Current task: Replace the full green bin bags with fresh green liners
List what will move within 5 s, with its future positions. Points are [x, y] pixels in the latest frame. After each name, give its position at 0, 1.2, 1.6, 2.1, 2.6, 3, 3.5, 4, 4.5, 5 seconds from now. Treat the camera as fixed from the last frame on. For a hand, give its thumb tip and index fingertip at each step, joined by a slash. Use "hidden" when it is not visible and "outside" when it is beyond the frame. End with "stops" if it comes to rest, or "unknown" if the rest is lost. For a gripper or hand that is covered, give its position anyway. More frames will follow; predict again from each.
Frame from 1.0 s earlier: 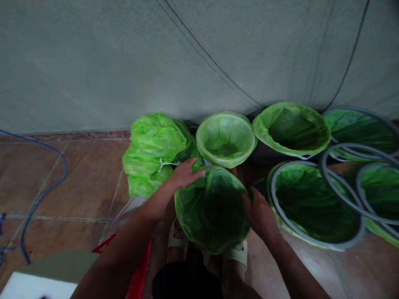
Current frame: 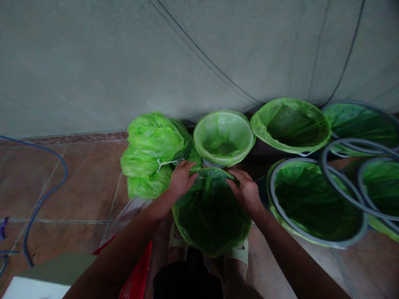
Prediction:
left hand: [196, 175]/[197, 168] [209, 176]/[213, 170] [206, 169]/[204, 158] [206, 173]/[208, 174] [205, 170]/[202, 175] [210, 176]/[208, 173] [210, 168]/[204, 162] [198, 174]/[203, 168] [205, 173]/[198, 154] [200, 175]/[200, 167]
right hand: [229, 181]/[227, 173] [227, 178]/[225, 177] [249, 197]/[258, 188] [235, 181]/[230, 173] [230, 175]/[229, 168] [225, 177]/[223, 175] [243, 176]/[247, 169] [231, 179]/[227, 172] [229, 175]/[231, 164] [222, 174]/[220, 171]

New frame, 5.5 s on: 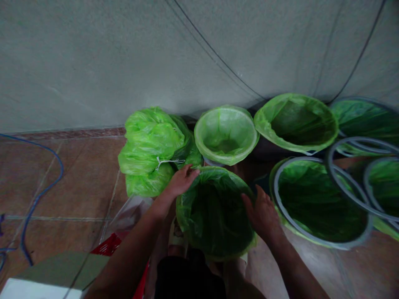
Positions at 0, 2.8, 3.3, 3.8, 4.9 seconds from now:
small bin with green liner: [216, 213] [212, 206] [212, 206] [212, 206] [213, 203]
grey plastic bin ring: [373, 179] hidden [342, 199] [216, 220] [214, 208]

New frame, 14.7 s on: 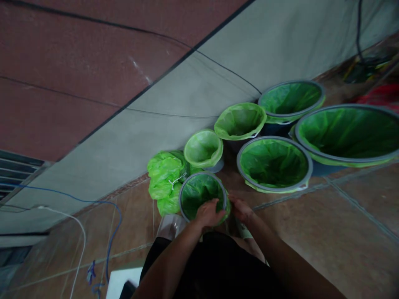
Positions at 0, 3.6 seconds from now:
small bin with green liner: [203, 198] [214, 193]
grey plastic bin ring: [203, 198] [214, 193]
left hand: [224, 213]/[218, 201] [190, 187]/[192, 190]
right hand: [226, 198]/[226, 198] [239, 179]/[235, 184]

